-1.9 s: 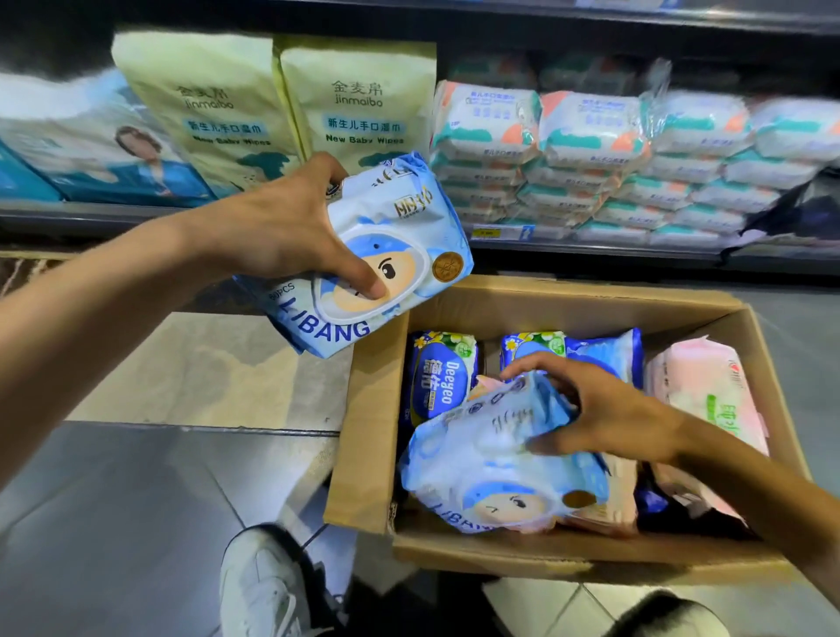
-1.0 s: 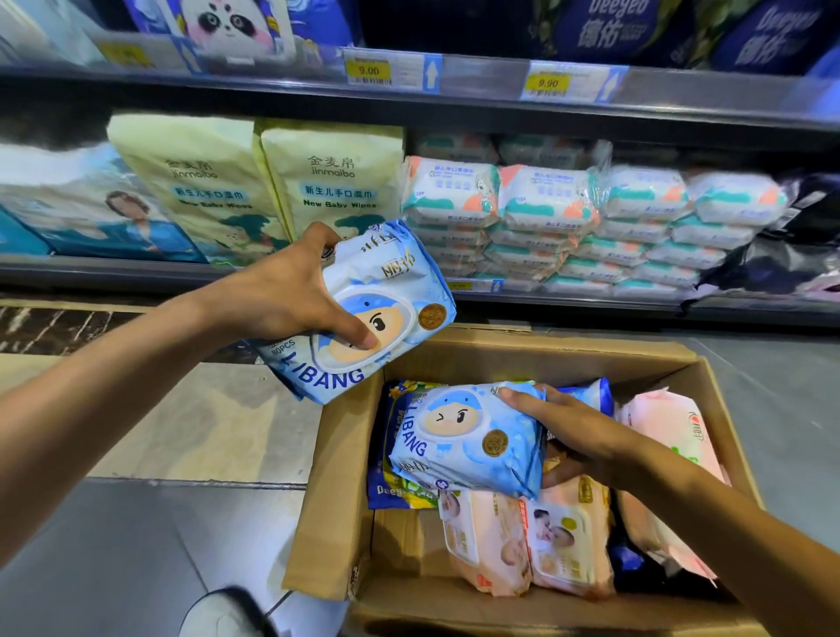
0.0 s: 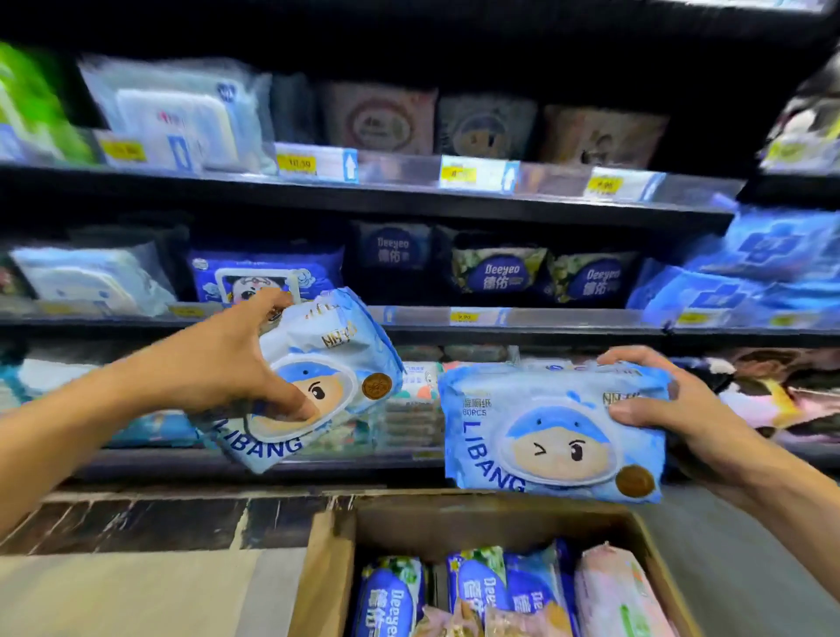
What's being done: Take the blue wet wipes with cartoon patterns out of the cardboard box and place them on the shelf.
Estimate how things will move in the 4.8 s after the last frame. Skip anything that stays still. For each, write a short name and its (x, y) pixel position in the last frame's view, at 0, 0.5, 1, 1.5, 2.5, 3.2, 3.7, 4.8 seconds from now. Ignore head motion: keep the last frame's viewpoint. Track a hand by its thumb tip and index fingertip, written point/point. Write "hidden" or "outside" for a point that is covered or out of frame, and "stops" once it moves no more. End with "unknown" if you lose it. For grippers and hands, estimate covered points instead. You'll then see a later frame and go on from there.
light blue cartoon wipes pack: (304, 384) (311, 290) (337, 228) (495, 85) (480, 135) (490, 136) (520, 50) hidden
light blue cartoon wipes pack: (554, 431) (551, 312) (569, 287) (647, 286) (628, 295) (589, 258) (574, 213) (477, 167)
left hand: (314, 418)/(303, 323) (318, 338)/(326, 226) (346, 269)/(329, 156) (476, 133)/(475, 38) (482, 150)/(431, 141) (482, 159)/(472, 103) (530, 101)/(523, 72) (454, 126)/(428, 97)
right hand: (611, 425)/(599, 371) (656, 283)/(654, 236) (659, 256)/(676, 213) (782, 249)/(787, 215) (735, 258)/(740, 219) (701, 206)/(693, 182) (652, 153)/(666, 113) (540, 126)/(546, 105)

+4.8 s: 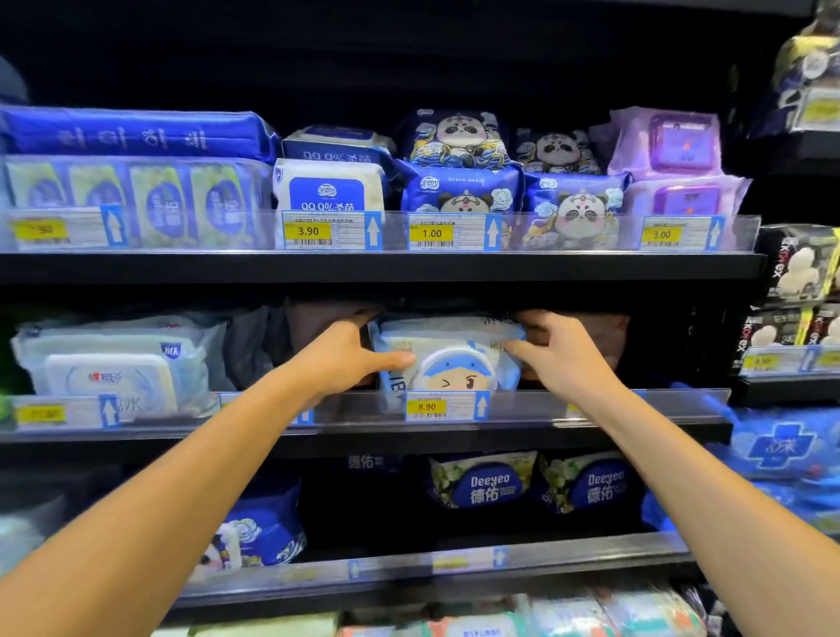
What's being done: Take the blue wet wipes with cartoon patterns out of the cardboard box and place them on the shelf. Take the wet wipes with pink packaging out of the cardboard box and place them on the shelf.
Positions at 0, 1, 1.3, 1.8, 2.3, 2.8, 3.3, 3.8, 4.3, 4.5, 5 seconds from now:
light blue cartoon wipes pack: (449, 364) (477, 361) (477, 368) stops
left hand: (417, 357)/(390, 321) (459, 362)/(429, 329) (430, 360)/(421, 320) (457, 566)/(445, 478) outside outside outside outside outside outside outside
right hand: (506, 345)/(510, 322) (524, 366)/(519, 323) (552, 370)/(540, 326) (533, 575)/(502, 488) outside outside outside outside outside outside outside

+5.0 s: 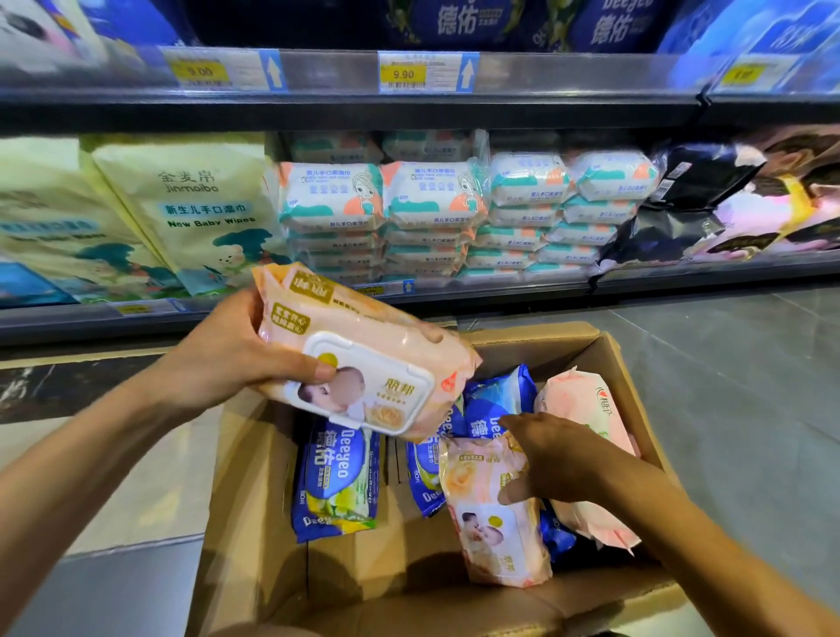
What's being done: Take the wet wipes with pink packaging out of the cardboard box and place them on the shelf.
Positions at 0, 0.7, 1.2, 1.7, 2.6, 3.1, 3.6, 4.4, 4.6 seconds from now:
pink baby wipes pack: (361, 355) (369, 350) (274, 235) outside hidden hidden outside outside outside
pink baby wipes pack: (493, 510) (469, 516) (507, 410) (816, 217) hidden outside outside outside outside
left hand: (326, 395)/(331, 310) (327, 375)/(332, 301) (249, 259)/(238, 187) outside unknown
right hand: (496, 493)/(497, 423) (458, 555)/(473, 468) (514, 432)/(515, 339) (830, 216)/(730, 82) unknown

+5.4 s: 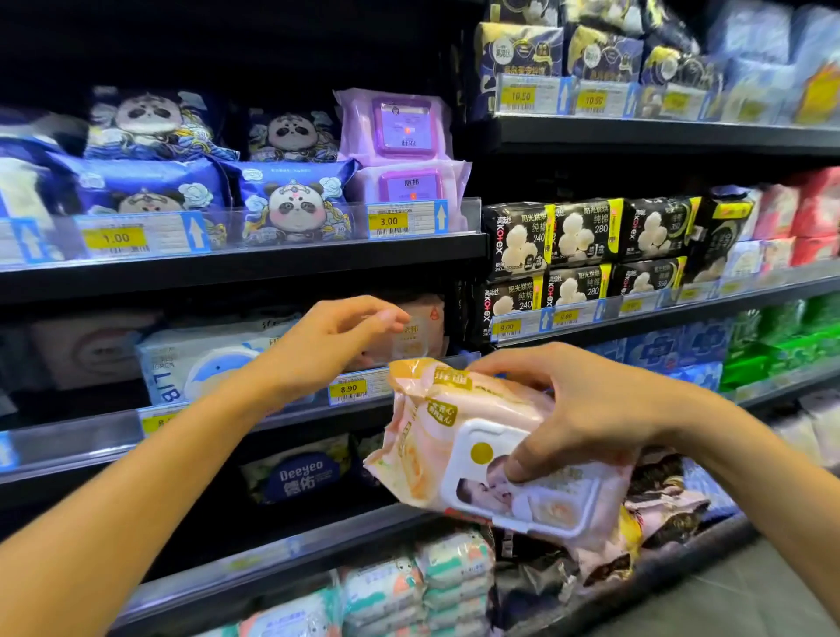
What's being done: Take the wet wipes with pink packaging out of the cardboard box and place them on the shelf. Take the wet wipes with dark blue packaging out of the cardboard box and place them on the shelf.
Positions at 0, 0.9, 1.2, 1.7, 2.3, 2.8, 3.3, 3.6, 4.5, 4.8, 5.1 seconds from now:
pink baby wipes pack: (505, 453) (379, 327) (390, 339) (394, 348) (392, 360) stops
left hand: (398, 316)/(408, 315) (356, 366)/(332, 313) (377, 362)/(351, 318) (363, 356)/(347, 320) (301, 534)/(294, 445) outside outside outside outside outside outside
right hand: (508, 472)/(464, 392) (440, 350)/(414, 289) (434, 358)/(412, 312) (446, 353)/(421, 309) (392, 542)/(380, 467) outside outside outside outside outside outside

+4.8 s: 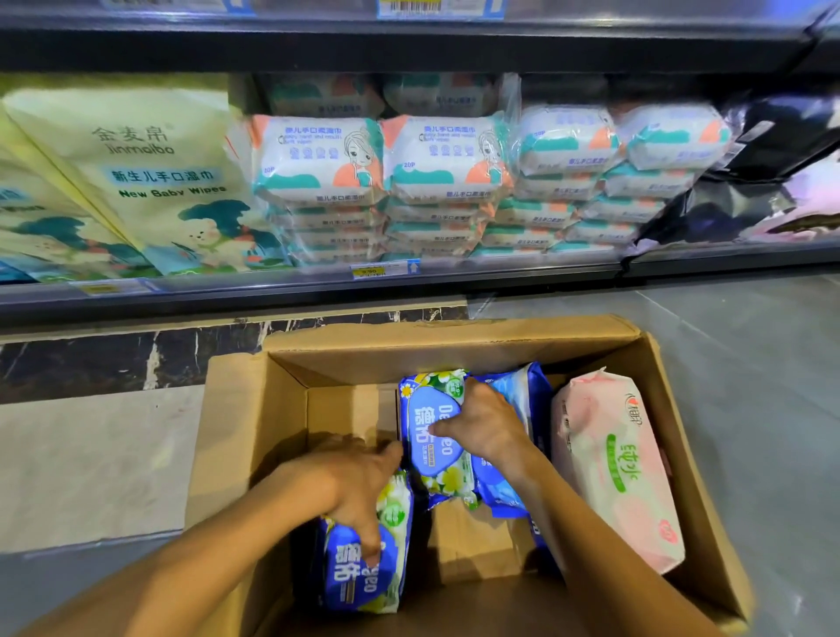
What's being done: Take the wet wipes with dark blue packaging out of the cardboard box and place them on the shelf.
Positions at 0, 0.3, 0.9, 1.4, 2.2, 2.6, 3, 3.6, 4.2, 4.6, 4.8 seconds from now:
dark blue floral Deeyeo wipes pack: (366, 545) (377, 552) (369, 557) (360, 566) (373, 519) (420, 474) (409, 461) (365, 351) outside outside outside
dark blue floral Deeyeo wipes pack: (437, 437) (433, 432) (417, 424) (413, 425) (477, 452) (523, 425) (549, 414) (600, 264) outside outside outside
left hand: (373, 558)/(393, 458) (385, 563)/(422, 453) (379, 574)/(411, 454) (370, 582)/(401, 464) (358, 563)/(386, 444) (419, 522)/(415, 380) (401, 525)/(384, 359) (324, 406)/(349, 242) outside outside outside
right hand: (425, 429)/(456, 406) (421, 429)/(452, 412) (401, 435)/(439, 383) (390, 446)/(458, 384) (460, 450)/(500, 387) (514, 413)/(540, 353) (549, 405)/(567, 336) (592, 264)/(601, 168) (839, 70)/outside outside outside

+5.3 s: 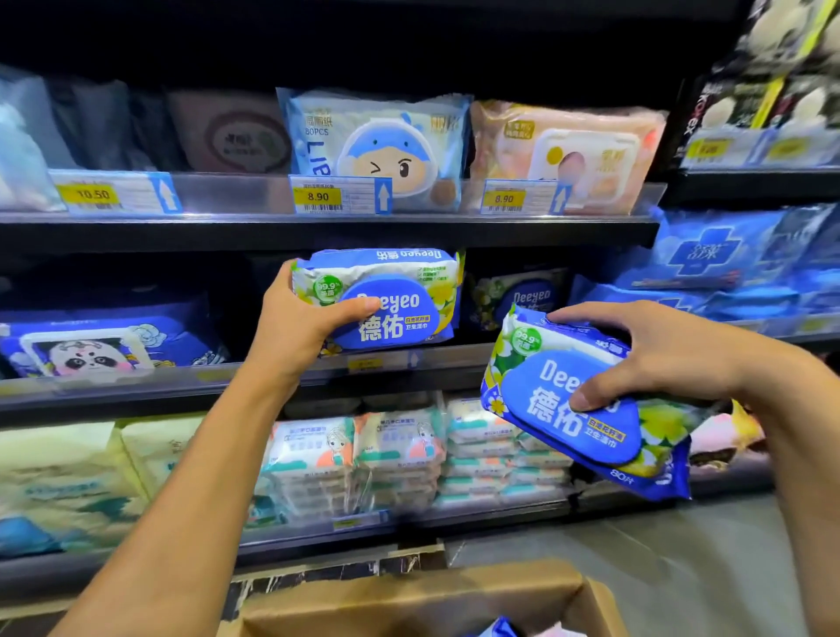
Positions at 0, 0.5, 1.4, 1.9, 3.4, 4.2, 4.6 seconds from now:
dark blue floral Deeyeo wipes pack: (381, 301) (390, 303) (421, 319) (428, 317) (419, 317) stops
dark blue floral Deeyeo wipes pack: (587, 402) (569, 411) (535, 387) (553, 379) (549, 311) (545, 296) (511, 295)
left hand: (379, 313)/(340, 277) (391, 312)/(363, 290) (413, 323)/(385, 277) (418, 310)/(396, 276) (526, 316)/(504, 287) (521, 300)/(496, 265) (493, 298)/(470, 276)
right hand: (572, 413)/(539, 322) (561, 422)/(524, 330) (537, 401)/(507, 318) (551, 405)/(520, 308) (580, 331)/(590, 294) (565, 307)/(589, 269) (534, 299)/(545, 277)

